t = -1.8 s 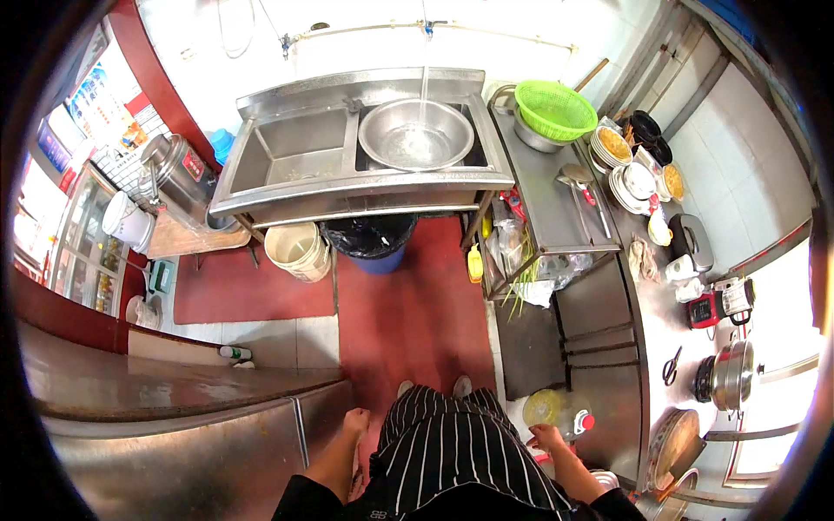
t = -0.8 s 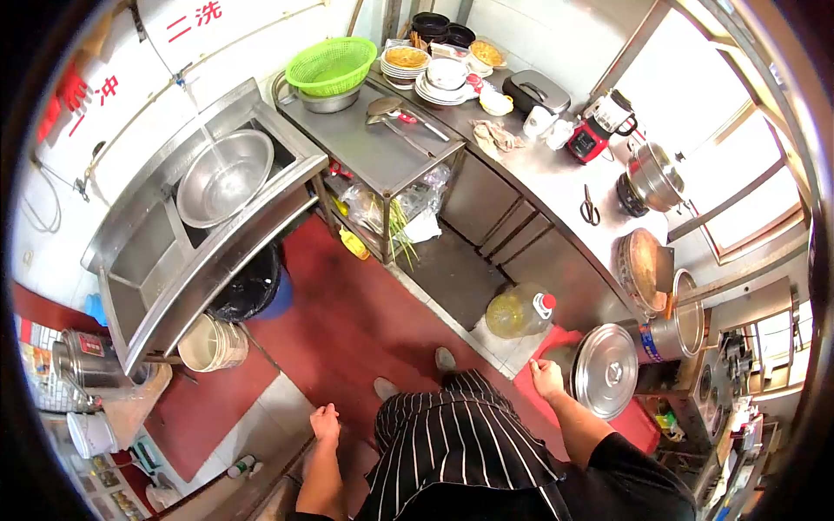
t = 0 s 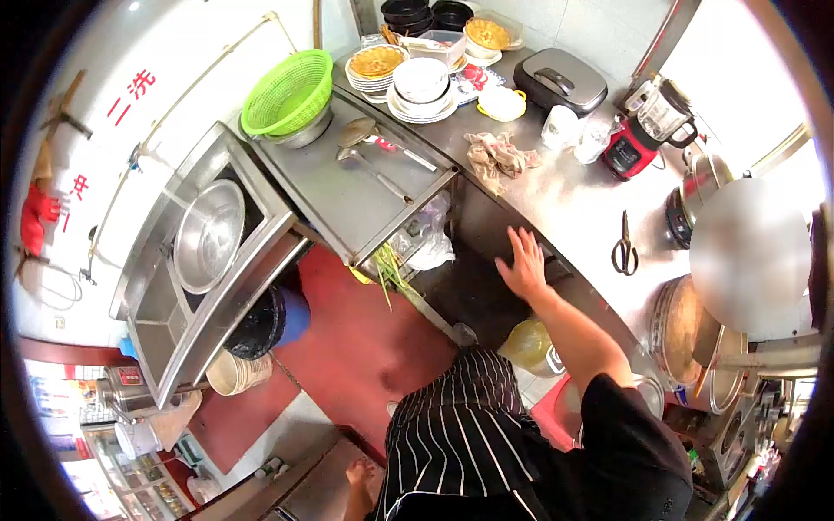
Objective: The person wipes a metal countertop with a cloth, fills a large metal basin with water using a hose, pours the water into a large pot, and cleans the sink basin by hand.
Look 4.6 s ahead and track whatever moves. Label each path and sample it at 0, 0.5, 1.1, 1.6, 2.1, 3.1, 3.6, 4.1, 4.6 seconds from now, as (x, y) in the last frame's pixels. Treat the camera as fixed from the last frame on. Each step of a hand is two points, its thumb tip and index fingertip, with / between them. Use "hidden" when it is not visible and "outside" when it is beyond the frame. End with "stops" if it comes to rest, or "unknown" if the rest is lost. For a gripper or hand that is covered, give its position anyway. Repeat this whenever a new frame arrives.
beige cleaning cloth: (499, 158) (473, 141) (560, 191) (496, 185) (486, 208) (264, 227) (304, 230) (239, 278) (338, 202)
left hand: (359, 459)/(362, 457) (399, 462)/(401, 463) (393, 424)/(396, 422) (404, 430)/(406, 430) (386, 421)/(389, 422) (339, 430)/(345, 431) (335, 432)/(341, 432) (348, 453)/(355, 453) (345, 437)/(350, 437)
right hand: (501, 263)/(514, 230) (454, 150)/(459, 132) (557, 205)/(561, 186) (493, 187)/(486, 163) (476, 214)/(471, 194) (267, 237)/(260, 240) (293, 230)/(297, 222) (239, 259)/(238, 258) (342, 209)/(330, 194)

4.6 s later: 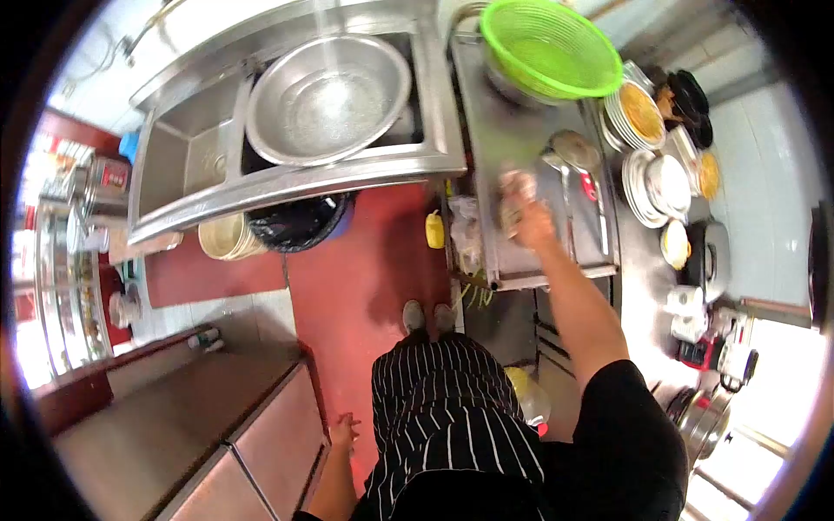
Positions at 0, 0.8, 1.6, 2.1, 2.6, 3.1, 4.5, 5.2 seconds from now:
beige cleaning cloth: (516, 199) (532, 292) (636, 331) (648, 403) (670, 400) (689, 373) (645, 376) (646, 381)
black scissors: (643, 403) (643, 403) (643, 403) (653, 392) (656, 332) stops
left hand: (349, 414)/(351, 413) (366, 390)/(369, 388) (415, 368)/(408, 368) (506, 358)/(498, 360) (551, 343)/(546, 342) (612, 351)/(616, 336) (644, 334)/(655, 316) (644, 334)/(655, 317)
right hand: (523, 220)/(523, 193) (546, 312)/(545, 294) (623, 346)/(639, 329) (639, 409)/(652, 404) (661, 403)/(675, 400) (685, 363)/(691, 365) (631, 397)/(646, 387) (635, 404)/(647, 395)

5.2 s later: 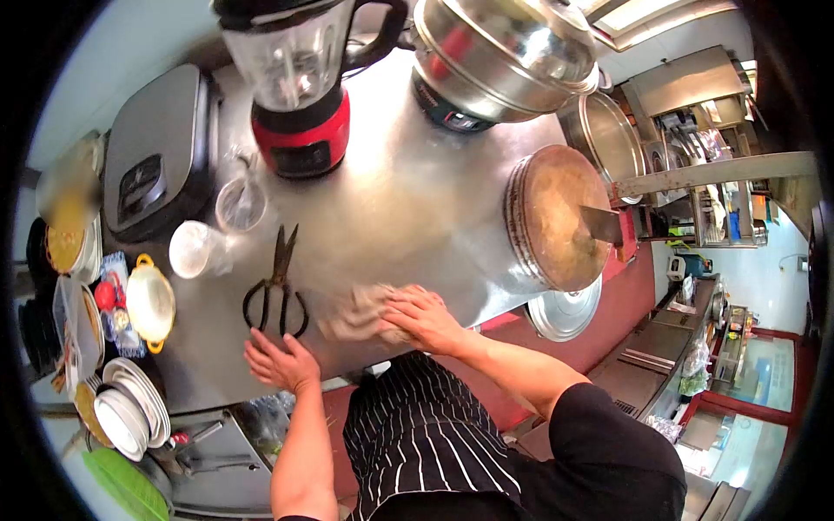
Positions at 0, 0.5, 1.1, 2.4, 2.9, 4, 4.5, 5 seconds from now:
beige cleaning cloth: (362, 315) (538, 132) (370, 230) hidden hidden hidden hidden hidden
left hand: (284, 335)/(252, 329) (283, 336)/(252, 327) (288, 340)/(255, 332) (424, 514)/(423, 506) outside outside outside outside
right hand: (407, 323)/(389, 307) (533, 129)/(542, 121) (369, 264)/(349, 244) outside outside outside outside outside

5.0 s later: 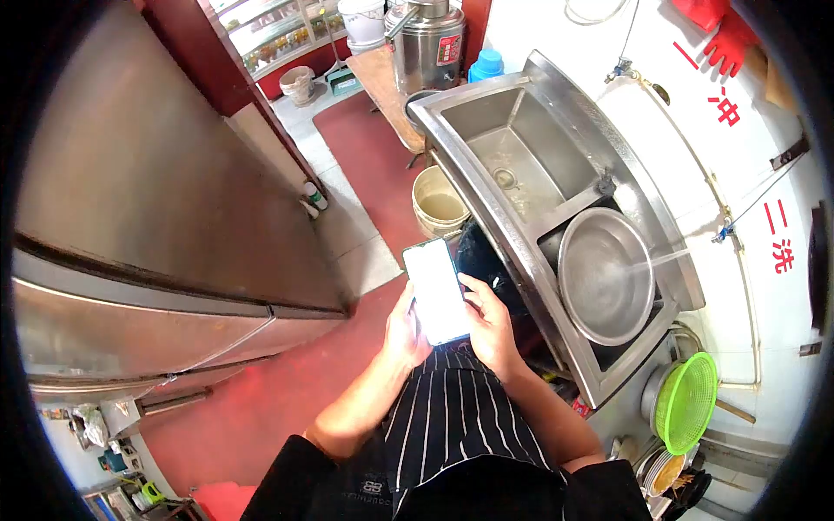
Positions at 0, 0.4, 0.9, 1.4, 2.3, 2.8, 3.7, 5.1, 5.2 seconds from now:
smartphone: (437, 292) (432, 291) (428, 293) (411, 297) hidden hidden hidden hidden hidden
left hand: (413, 282)/(438, 275) (402, 283)/(429, 275) (399, 281)/(433, 276) (398, 282)/(425, 269) (362, 376)/(360, 375) (402, 350)/(399, 349) (396, 351)/(394, 351) (384, 350)/(383, 350) (378, 351)/(378, 352)
right hand: (461, 306)/(459, 278) (458, 306)/(454, 282) (457, 306)/(453, 281) (448, 316)/(440, 299) (493, 420)/(494, 421) (505, 393)/(502, 393) (509, 403)/(505, 404) (561, 396)/(565, 391) (604, 375)/(610, 368)

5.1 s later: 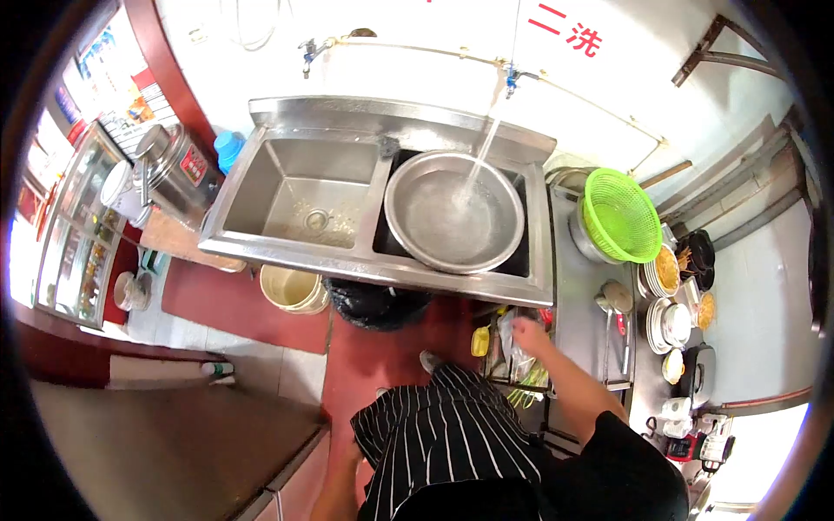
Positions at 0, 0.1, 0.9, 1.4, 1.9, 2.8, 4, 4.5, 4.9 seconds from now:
left hand: (362, 435)/(362, 436) (360, 439)/(361, 440) (392, 416)/(391, 419) (387, 409)/(383, 411) (388, 419)/(389, 419) stops
right hand: (513, 331)/(512, 323) (525, 287)/(525, 274) (506, 77)/(514, 64) (507, 77)/(513, 63) (508, 77)/(514, 63) (504, 77)/(514, 71) stops

